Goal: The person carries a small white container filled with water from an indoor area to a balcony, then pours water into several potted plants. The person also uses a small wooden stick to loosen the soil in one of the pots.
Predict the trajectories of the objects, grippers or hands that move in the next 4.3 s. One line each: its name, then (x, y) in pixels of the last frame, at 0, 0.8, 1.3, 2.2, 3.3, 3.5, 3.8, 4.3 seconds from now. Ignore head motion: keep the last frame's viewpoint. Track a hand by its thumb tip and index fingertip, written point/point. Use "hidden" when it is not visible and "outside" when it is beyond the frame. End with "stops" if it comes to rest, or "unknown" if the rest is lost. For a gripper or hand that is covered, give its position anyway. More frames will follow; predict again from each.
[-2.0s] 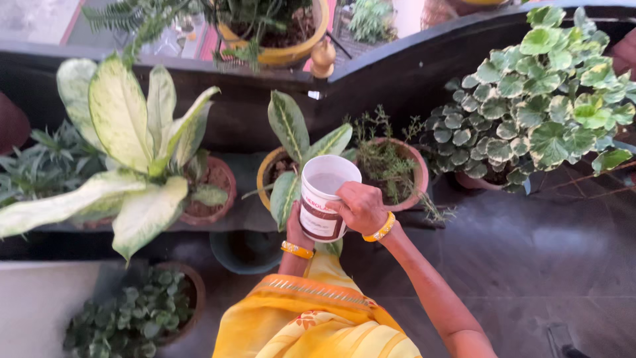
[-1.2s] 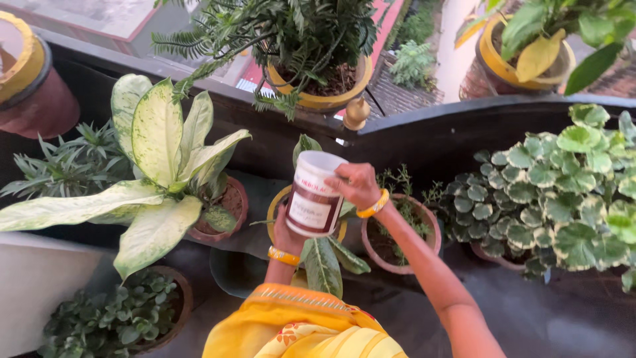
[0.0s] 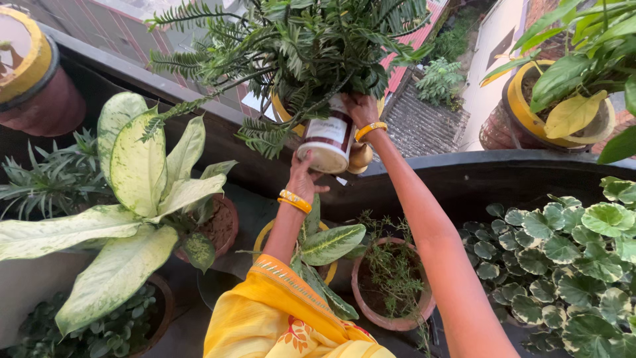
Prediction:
small white container with maroon label: (329, 137) (332, 130) (328, 139) (286, 218) outside outside outside outside
left hand: (310, 154)/(303, 147) (318, 150)/(296, 141) (290, 159)/(308, 158) (241, 232)/(266, 212) (295, 320)/(322, 320) (326, 349)/(353, 353) outside outside
right hand: (344, 95)/(347, 102) (359, 95)/(361, 95) (343, 104)/(348, 110) (288, 240)/(304, 233) outside outside outside outside

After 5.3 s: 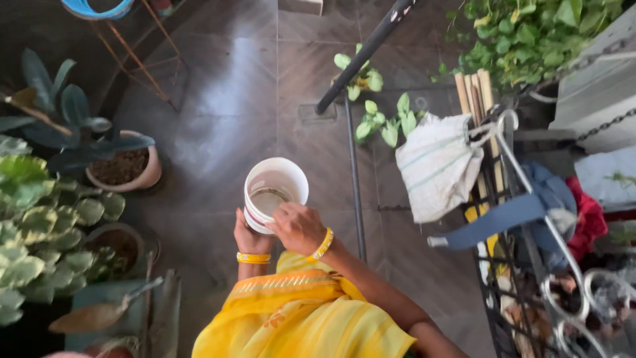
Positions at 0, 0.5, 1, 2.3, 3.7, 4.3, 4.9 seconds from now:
small white container with maroon label: (274, 195) (282, 113) (255, 35) outside outside outside outside
left hand: (238, 209)/(261, 194) (249, 136)/(265, 125) (229, 59)/(243, 50) outside outside outside outside
right hand: (268, 225)/(280, 223) (275, 123)/(286, 123) (242, 37)/(252, 37) outside outside outside outside

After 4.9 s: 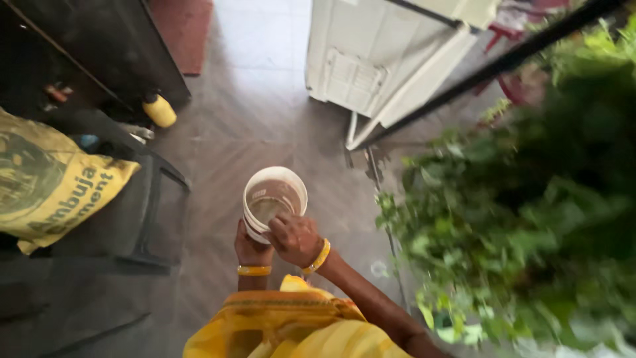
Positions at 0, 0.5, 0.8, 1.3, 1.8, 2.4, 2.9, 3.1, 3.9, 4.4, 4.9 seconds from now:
small white container with maroon label: (274, 203) (229, 116) (221, 74) (228, 15) outside outside outside outside outside outside outside
left hand: (243, 220)/(256, 208) (208, 143)/(217, 135) (201, 99)/(214, 91) (209, 43)/(222, 38) outside outside outside outside outside outside outside
right hand: (265, 234)/(277, 232) (219, 132)/(218, 123) (204, 80)/(212, 76) (216, 7)/(220, 2) outside outside outside outside outside outside outside

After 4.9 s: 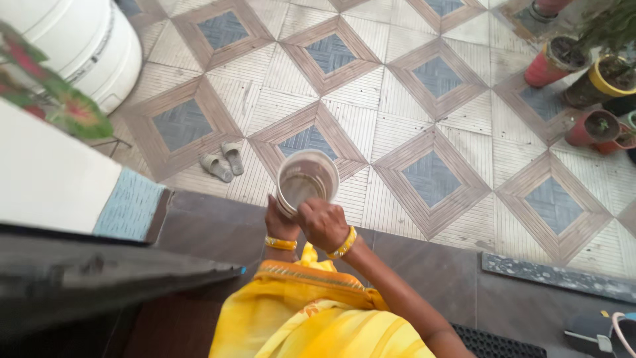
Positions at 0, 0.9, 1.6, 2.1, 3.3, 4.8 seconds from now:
small white container with maroon label: (306, 183) (286, 31) outside outside outside outside
left hand: (269, 196)/(290, 186) (257, 53)/(273, 53) outside outside outside outside
right hand: (300, 216)/(307, 217) (281, 31)/(291, 29) outside outside outside outside

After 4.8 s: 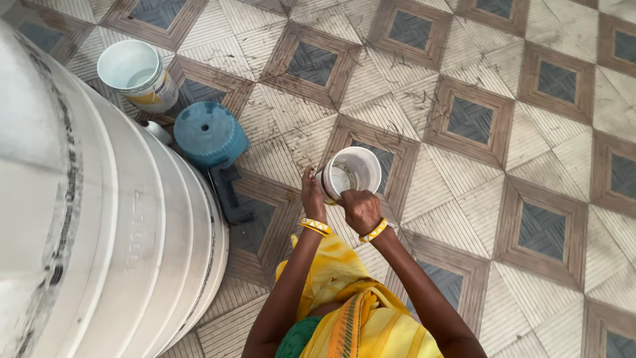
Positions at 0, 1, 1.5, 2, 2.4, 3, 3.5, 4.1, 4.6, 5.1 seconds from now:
small white container with maroon label: (350, 175) (291, 41) outside outside outside outside outside (98, 14) (137, 74) (162, 82)
left hand: (312, 178)/(308, 166) (271, 77)/(279, 75) (233, 30)/(242, 28) outside outside outside outside (158, 6)/(158, 15) (139, 80)/(126, 92) (141, 87)/(126, 89)
right hand: (339, 201)/(345, 201) (291, 47)/(295, 43) outside outside outside outside outside (102, 17)/(100, 15) (132, 72)/(132, 72) (147, 81)/(147, 79)

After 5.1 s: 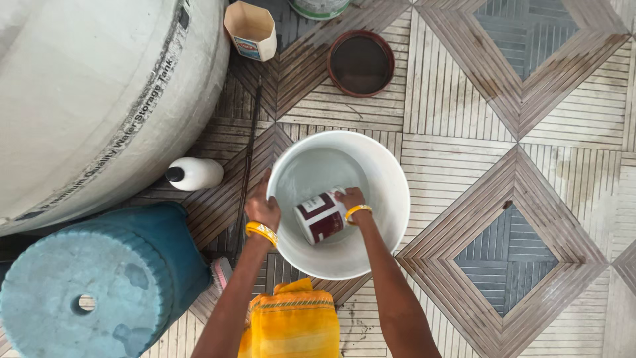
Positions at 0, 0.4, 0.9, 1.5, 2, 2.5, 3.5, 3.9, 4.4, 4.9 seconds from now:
small white container with maroon label: (322, 216) (341, 210) (334, 179) (328, 267) outside hidden hidden hidden hidden hidden
large white bucket with yellow label: (337, 204) (356, 216) (337, 200) (327, 186) (327, 186) (327, 186) (327, 186) (327, 186) hidden hidden
left hand: (270, 197)/(266, 168) (301, 205)/(304, 171) (275, 187)/(267, 160) (266, 285)/(307, 270) outside unknown
right hand: (335, 190)/(345, 190) (349, 184)/(357, 186) (326, 199)/(329, 201) (309, 343)/(325, 349) unknown

